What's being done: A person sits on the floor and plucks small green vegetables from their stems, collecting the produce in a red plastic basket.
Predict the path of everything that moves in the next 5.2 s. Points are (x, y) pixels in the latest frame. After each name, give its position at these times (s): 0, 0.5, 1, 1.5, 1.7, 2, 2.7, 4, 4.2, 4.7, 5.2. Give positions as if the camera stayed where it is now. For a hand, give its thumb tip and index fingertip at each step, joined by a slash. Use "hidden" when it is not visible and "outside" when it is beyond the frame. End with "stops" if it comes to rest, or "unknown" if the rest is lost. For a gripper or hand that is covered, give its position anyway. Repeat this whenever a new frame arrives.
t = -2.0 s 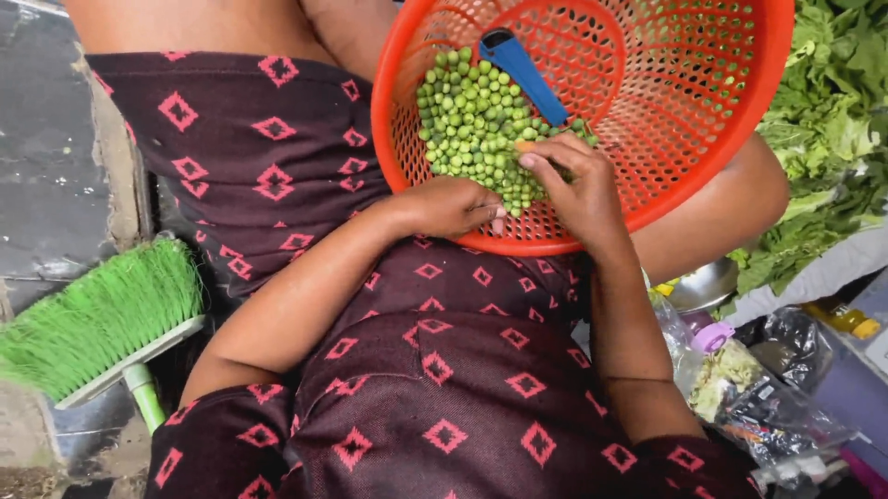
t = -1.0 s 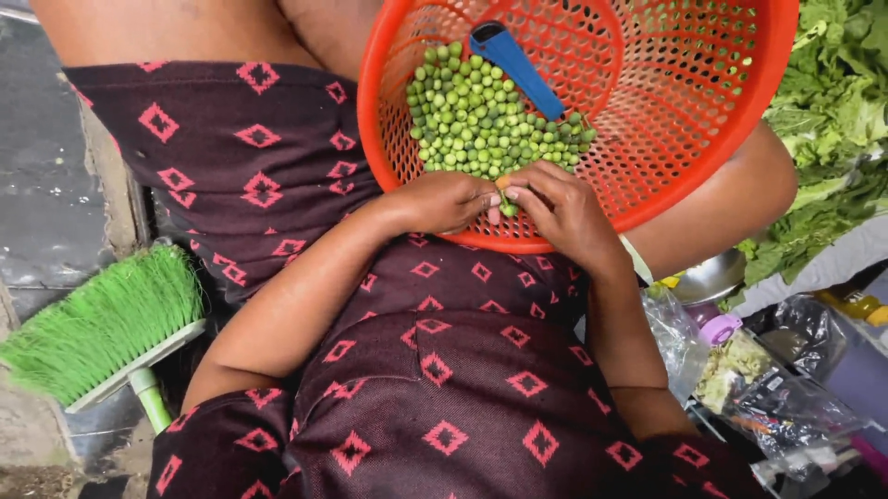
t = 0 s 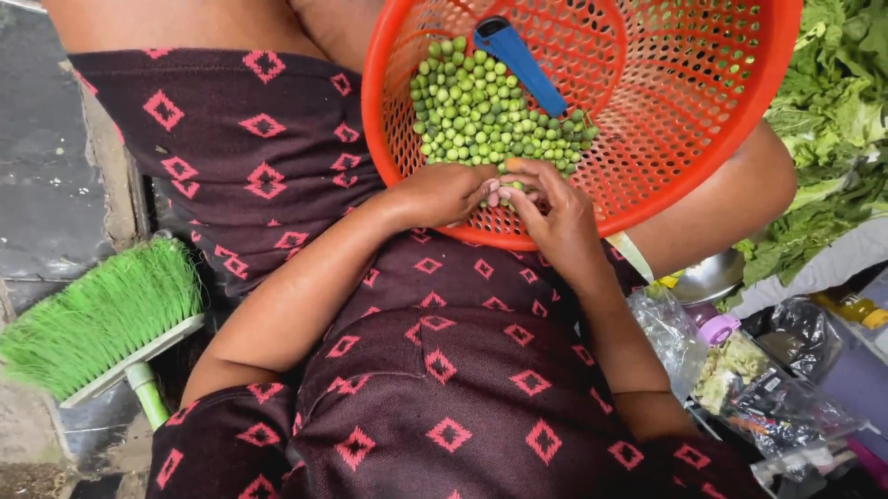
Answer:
small sprig of green berries: (502, 191) (507, 199) (504, 196) (498, 201) (495, 197) (505, 194) (499, 208) (517, 172) (523, 172) (520, 184) hidden
left hand: (492, 179)/(495, 194) (496, 171)/(509, 164) (496, 168)/(510, 186) (507, 180)/(506, 205) (508, 173)/(503, 199) (513, 170)/(514, 194) (517, 176)/(510, 201) (519, 160)/(518, 174) (515, 160)/(520, 173) (516, 181)/(527, 166) (495, 164)/(530, 122)
right hand: (503, 192)/(508, 166) (519, 190)/(523, 185) (512, 185)/(520, 190) (511, 194)/(524, 209) (522, 211)/(524, 231) (512, 209)/(508, 201) (500, 222)/(499, 230) (515, 182)/(535, 126) (507, 179)/(516, 130) (524, 165)/(514, 145) unknown

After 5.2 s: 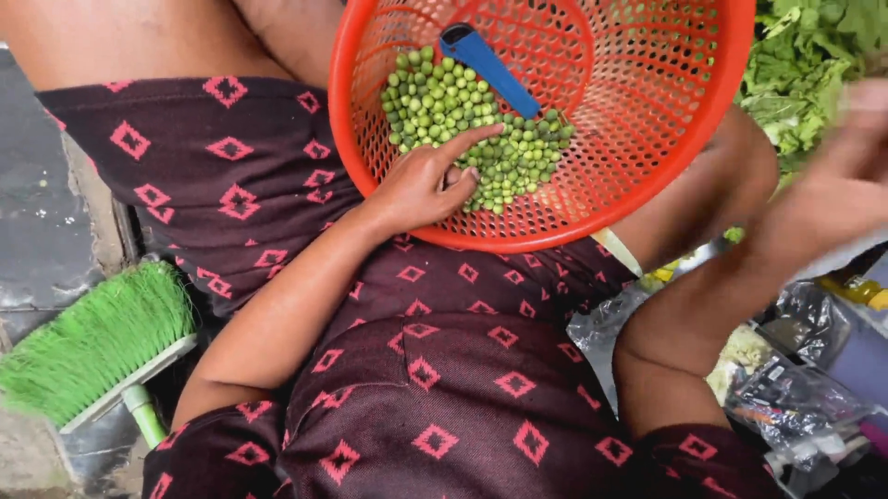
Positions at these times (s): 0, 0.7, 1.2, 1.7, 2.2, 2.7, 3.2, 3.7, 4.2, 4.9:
green berry sprig with white flower: hidden (494, 155) (480, 151) (478, 140) (447, 110) (441, 104) (440, 102) (461, 117) (470, 131) (469, 122)
left hand: (471, 169)/(502, 125) (488, 173)/(491, 140) (470, 159)/(482, 144) (477, 161)/(467, 166) (459, 127)/(467, 133) (447, 119)/(465, 127) (447, 116)/(467, 128) (462, 129)/(472, 132) (470, 151)/(467, 133) (469, 149)/(464, 155)

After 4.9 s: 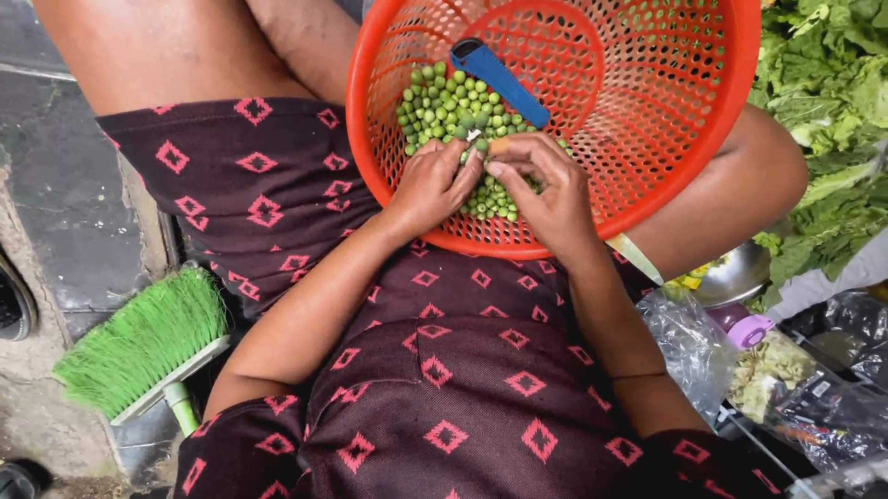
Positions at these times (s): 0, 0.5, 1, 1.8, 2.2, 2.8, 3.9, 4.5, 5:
green berry sprig with white flower: (475, 134) (489, 155) (493, 171) (495, 183) (524, 152) (494, 171) (493, 178) (494, 180) (493, 192)
left hand: (476, 160)/(472, 166) (487, 170)/(484, 180) (492, 188)/(483, 193) (490, 194)/(478, 200) (492, 186)/(486, 191) (475, 169)/(491, 161) (473, 177)/(490, 160) (475, 172)/(497, 160) (477, 187)/(489, 172)

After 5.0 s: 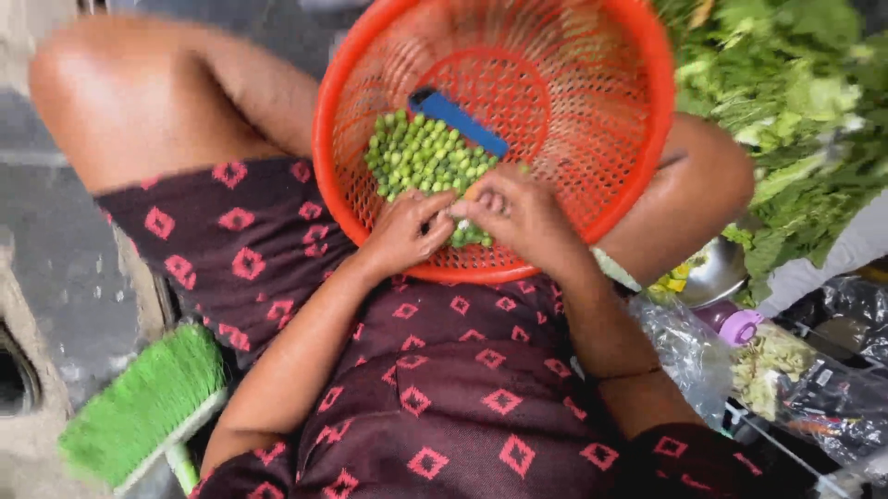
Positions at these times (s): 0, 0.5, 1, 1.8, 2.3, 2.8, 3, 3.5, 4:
green berry sprig with white flower: (463, 225) (468, 228) (467, 211) (465, 208) (463, 208) (457, 204) (453, 205) (456, 206) (456, 197)
left hand: (449, 221)/(460, 205) (451, 217)/(450, 228) (446, 207)/(451, 217) (445, 201)/(449, 213) (443, 199)/(432, 217) (435, 191)/(449, 200) (429, 197)/(442, 195) (432, 194)/(446, 187) (435, 193)/(442, 195)
right hand: (462, 209)/(469, 199) (477, 223)/(481, 227) (485, 200)/(484, 186) (484, 192)/(475, 202) (490, 211)/(487, 232) (477, 207)/(479, 231) (479, 211)/(477, 231) (482, 222)/(480, 243) (466, 217)/(465, 231)

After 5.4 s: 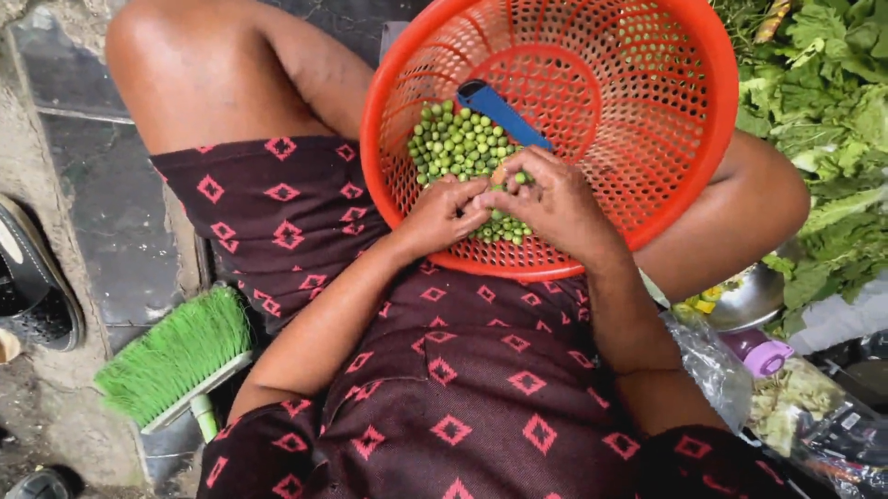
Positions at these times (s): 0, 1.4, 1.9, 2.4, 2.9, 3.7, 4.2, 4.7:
green berry sprig with white flower: (499, 189) (506, 217) (839, 73) hidden hidden hidden hidden hidden
thin branched green berry sprig: hidden hidden hidden hidden hidden (580, 64) (544, 222) (511, 202)
left hand: (486, 205)/(499, 190) (492, 210)/(506, 214) (484, 205)/(498, 222) (487, 221)/(502, 231) (494, 225)/(505, 233) (496, 223)/(509, 231) (492, 207)/(511, 209) (494, 208)/(503, 222)
right hand: (493, 190)/(498, 181) (490, 230)/(494, 202) (820, 97)/(866, 66) outside outside (618, 54)/(583, 9) (563, 211)/(545, 211) (536, 199)/(512, 193)

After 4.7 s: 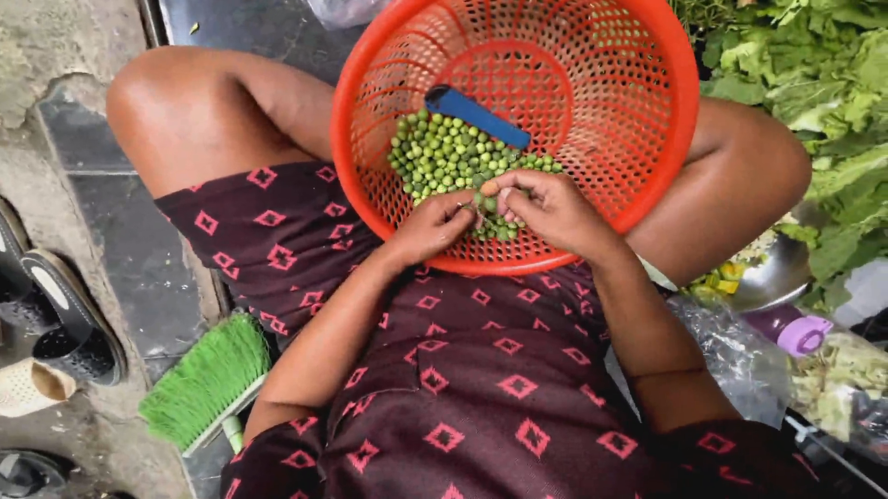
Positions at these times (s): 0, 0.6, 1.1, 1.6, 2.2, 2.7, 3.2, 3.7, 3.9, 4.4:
thin branched green berry sprig: (487, 201) (479, 202) (476, 209) (477, 209) (479, 210) (467, 209) (456, 194) (453, 189) (466, 199) (454, 193)
left hand: (472, 209)/(483, 221) (464, 200)/(479, 215) (467, 200)/(467, 220) (464, 202)/(470, 221) (466, 203)/(484, 197) (450, 197)/(448, 215) (422, 181)/(417, 202) (428, 182)/(423, 200) (434, 185)/(429, 204) (447, 187)/(436, 209)
right hand: (509, 195)/(486, 192) (500, 198)/(493, 187) (485, 227)/(489, 217) (478, 226)/(493, 226) (488, 204)/(490, 209) (487, 238)/(485, 248) (502, 221)/(500, 214) (487, 219)/(482, 204) (490, 254)/(475, 243) (628, 175)/(626, 145)

